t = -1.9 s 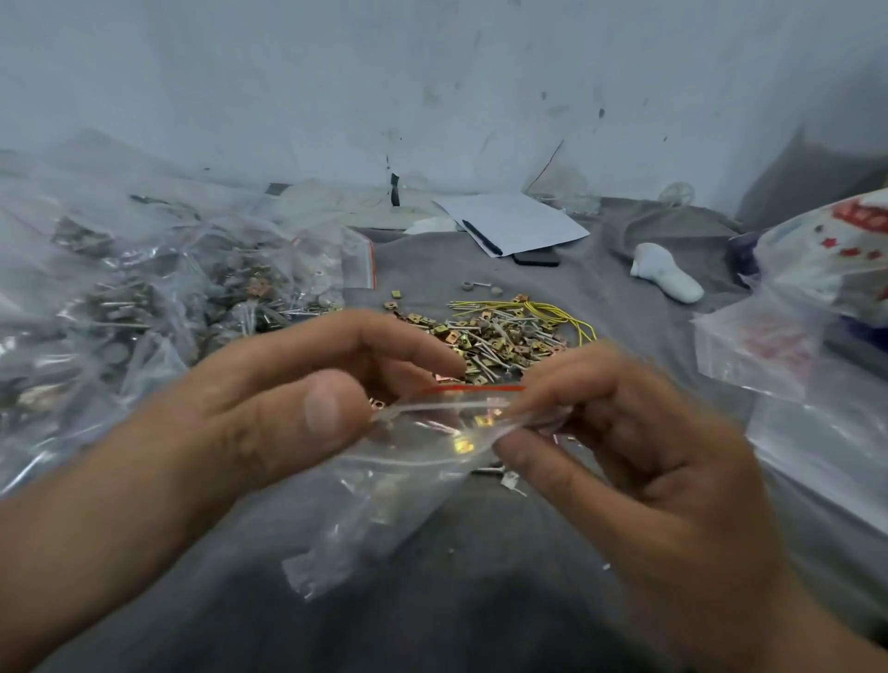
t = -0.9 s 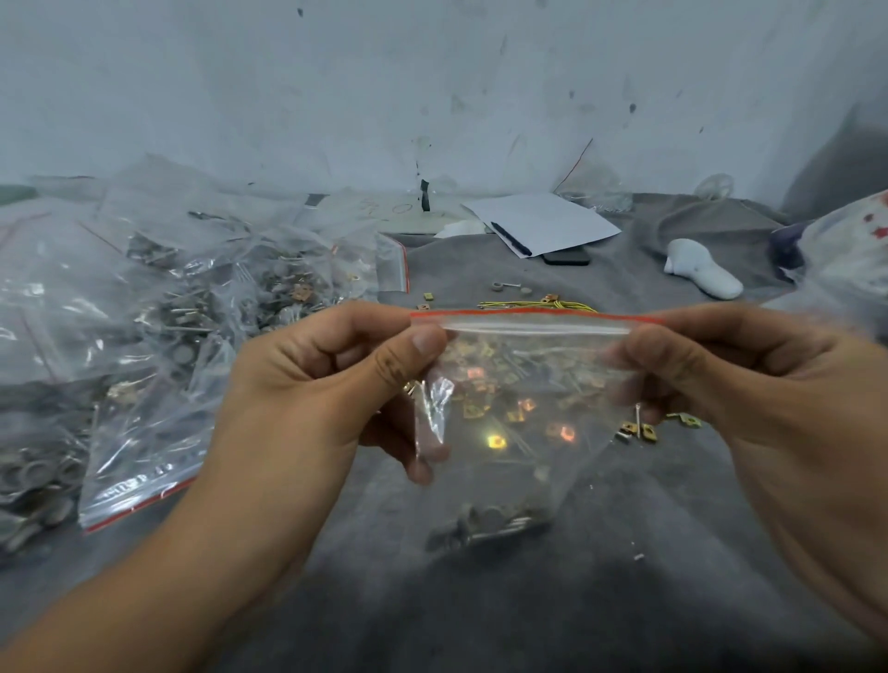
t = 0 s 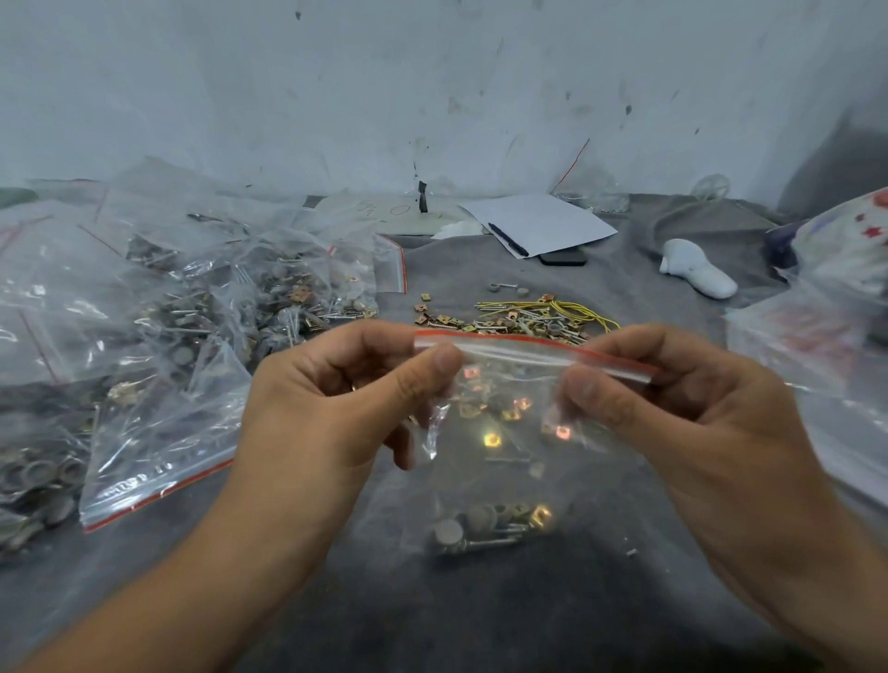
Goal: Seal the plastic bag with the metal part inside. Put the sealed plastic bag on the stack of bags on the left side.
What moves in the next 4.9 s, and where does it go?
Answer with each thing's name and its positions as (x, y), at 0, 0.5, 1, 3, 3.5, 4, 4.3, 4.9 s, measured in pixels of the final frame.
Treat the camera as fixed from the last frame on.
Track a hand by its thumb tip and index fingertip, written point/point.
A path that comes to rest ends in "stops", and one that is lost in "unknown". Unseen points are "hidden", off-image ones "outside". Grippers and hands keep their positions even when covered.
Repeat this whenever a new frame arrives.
left hand: (451, 364)/(442, 367) (452, 376)/(441, 387) (492, 404)/(486, 394) unknown
right hand: (581, 393)/(575, 369) (604, 375)/(580, 354) (612, 372)/(577, 346) unknown

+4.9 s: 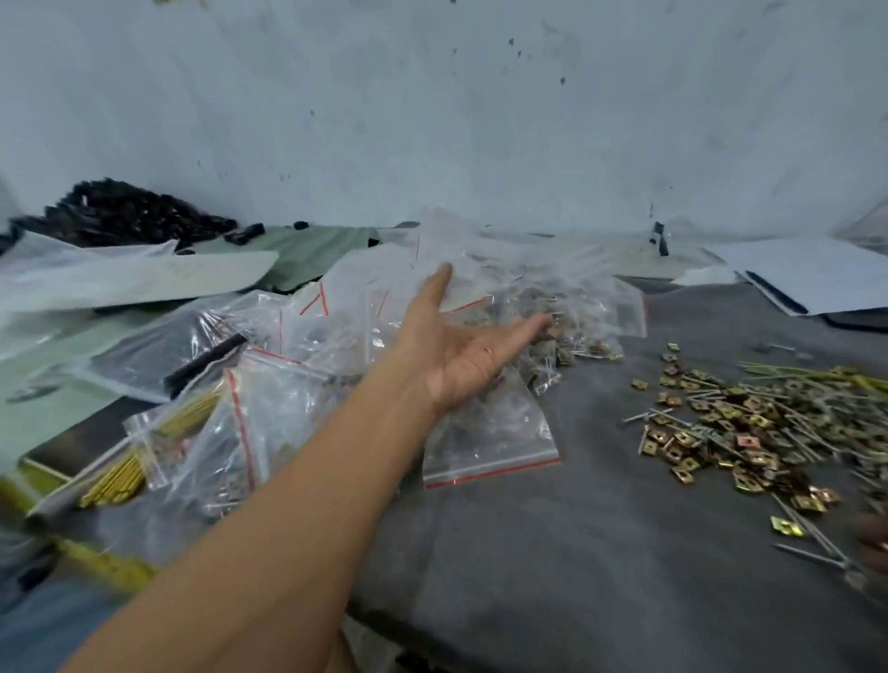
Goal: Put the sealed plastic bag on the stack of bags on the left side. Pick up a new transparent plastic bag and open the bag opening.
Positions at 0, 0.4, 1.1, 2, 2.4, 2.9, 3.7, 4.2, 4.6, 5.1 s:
small clear red-striped zip bag: hidden hidden hidden outside outside (834, 494) (811, 547) (848, 557) (867, 538) outside

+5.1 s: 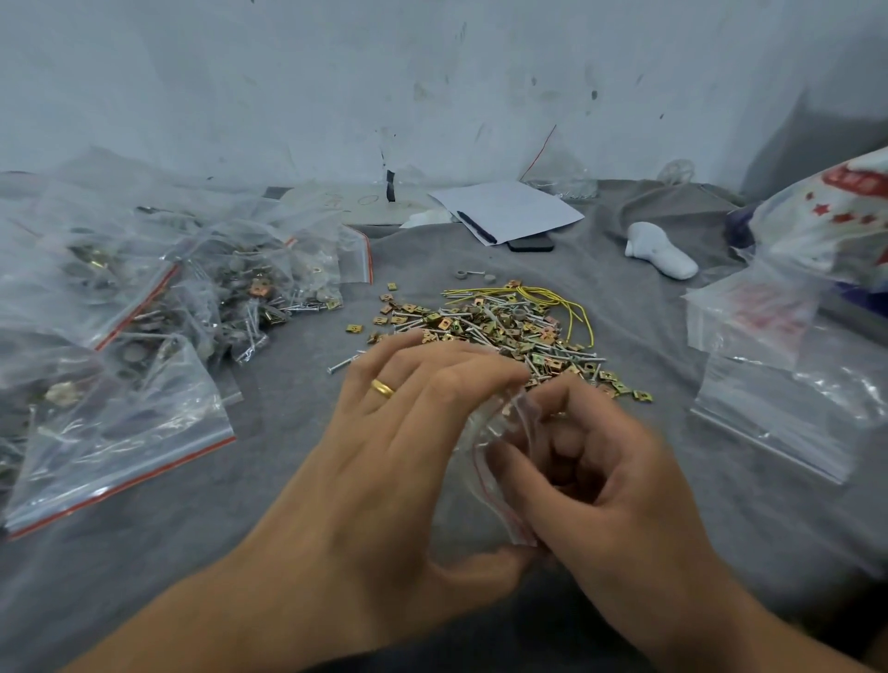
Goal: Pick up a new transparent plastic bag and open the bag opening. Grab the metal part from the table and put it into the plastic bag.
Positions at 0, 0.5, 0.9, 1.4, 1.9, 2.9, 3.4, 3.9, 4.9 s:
small clear red-striped zip bag: (483, 472) (293, 328) (401, 459) (419, 463) (391, 468) (384, 471) (391, 464) (368, 480) (387, 473)
silver screw: hidden (481, 423) (481, 423) (489, 415) (497, 408) hidden hidden hidden hidden
left hand: (511, 425)/(525, 365) (337, 328)/(318, 234) (447, 542)/(460, 386) (491, 519)/(475, 408) (451, 550)/(439, 402) (453, 517)/(438, 418) (459, 503)/(444, 421) (424, 548)/(422, 399) (431, 516)/(442, 426)
right hand: (493, 453)/(517, 444) (510, 411)/(514, 398) (492, 446)/(488, 441) (468, 434)/(475, 423) (516, 421)/(517, 418) (508, 430)/(510, 428) (465, 426)/(454, 423) (471, 418)/(476, 417) (571, 409)/(592, 404)

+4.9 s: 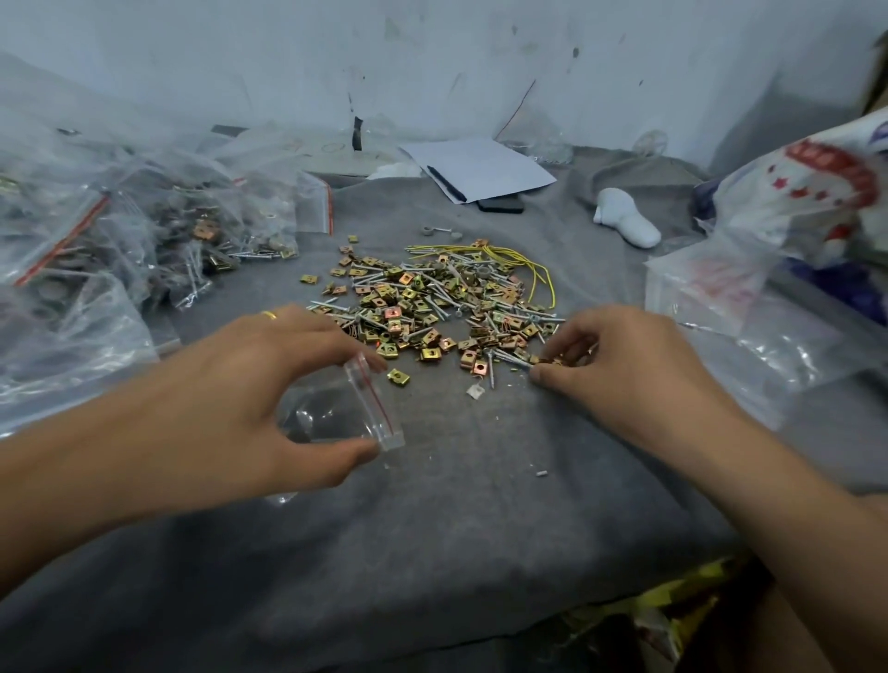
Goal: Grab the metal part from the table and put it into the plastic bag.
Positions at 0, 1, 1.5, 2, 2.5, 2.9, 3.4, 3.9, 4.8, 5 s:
small clear red-striped zip bag: (330, 419) (382, 415) (382, 413) (385, 414) (383, 413) (381, 414) (377, 404) (345, 415) (342, 401) (342, 400)
silver screw: hidden (522, 363) (470, 421) (471, 430) hidden hidden hidden hidden hidden hidden
square brass clip nut: (398, 376) (398, 376) (398, 376) (398, 376) (398, 376) (398, 376) (398, 376) (398, 376) (402, 376) (416, 378)
small white square tag: (476, 391) (476, 391) (476, 391) (476, 391) (476, 391) (506, 385) (456, 431) stops
left hand: (374, 461)/(392, 376) (431, 449)/(432, 365) (434, 445)/(427, 357) (438, 453)/(428, 349) (439, 450)/(422, 365) (443, 456)/(423, 363) (435, 440)/(419, 364) (399, 453)/(392, 359) (391, 433)/(382, 353) (388, 433)/(380, 355)
right hand: (527, 366)/(547, 361) (545, 371)/(548, 371) (538, 380)/(531, 369) (486, 436)/(497, 431) (480, 370)/(486, 369) (513, 376)/(525, 388) (471, 351)/(466, 351) (485, 362)/(486, 375) (406, 377)/(406, 360) (408, 387)/(410, 371)

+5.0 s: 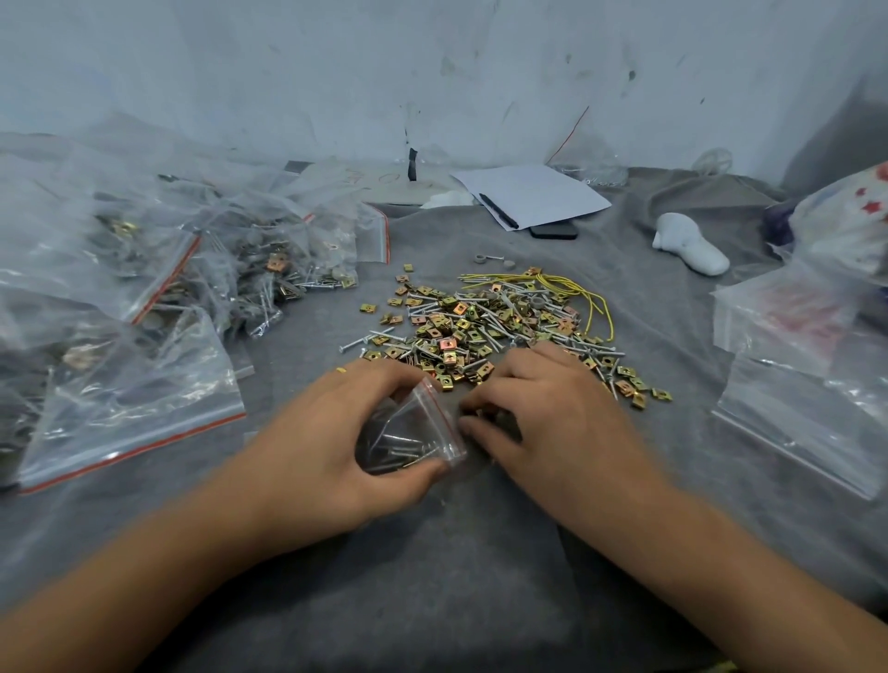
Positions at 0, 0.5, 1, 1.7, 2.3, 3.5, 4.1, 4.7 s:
small clear red-striped zip bag: (402, 434) (412, 436) (413, 436) (425, 448) (422, 446) (423, 457) (436, 456) (423, 440)
square brass clip nut: (472, 412) (448, 429) hidden hidden hidden hidden hidden hidden
left hand: (447, 472)/(438, 390) (454, 477)/(451, 393) (454, 477)/(450, 391) (469, 486)/(470, 405) (468, 478)/(467, 402) (466, 499)/(480, 373) (470, 494)/(495, 378) (464, 477)/(474, 359)
right hand: (464, 422)/(466, 404) (461, 424)/(471, 403) (621, 414)/(649, 415) (494, 391)/(480, 402) (630, 392)/(630, 382) (608, 364)/(611, 379) (476, 434)/(452, 433) (618, 391)/(620, 394)

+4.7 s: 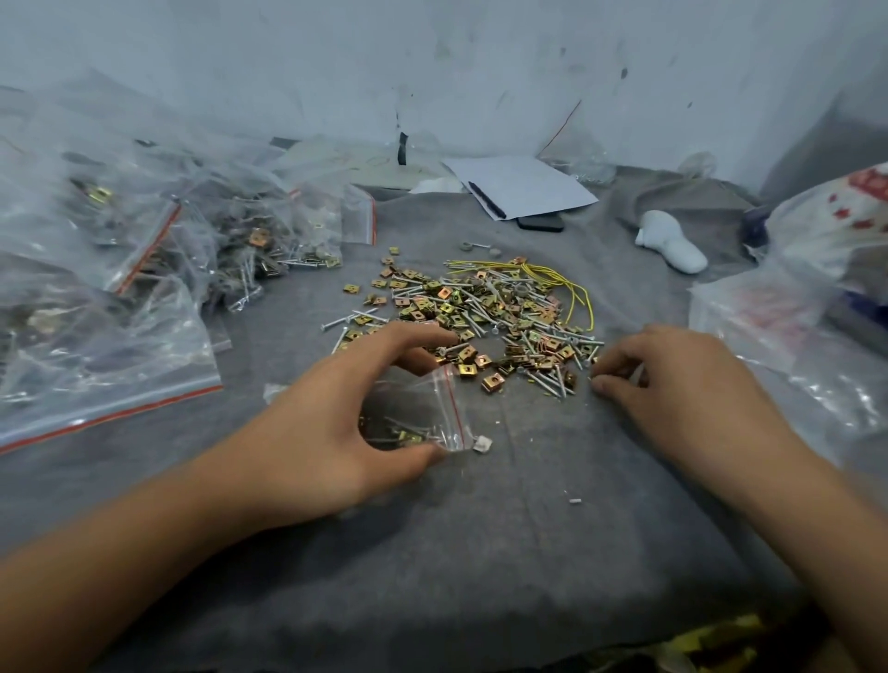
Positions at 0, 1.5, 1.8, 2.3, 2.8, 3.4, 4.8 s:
right hand: (595, 378)/(597, 382) (616, 364)/(621, 366) (616, 363)/(611, 356) (441, 407)/(453, 370) (483, 360)/(469, 333) (527, 290)/(513, 267) (536, 280)/(534, 267)

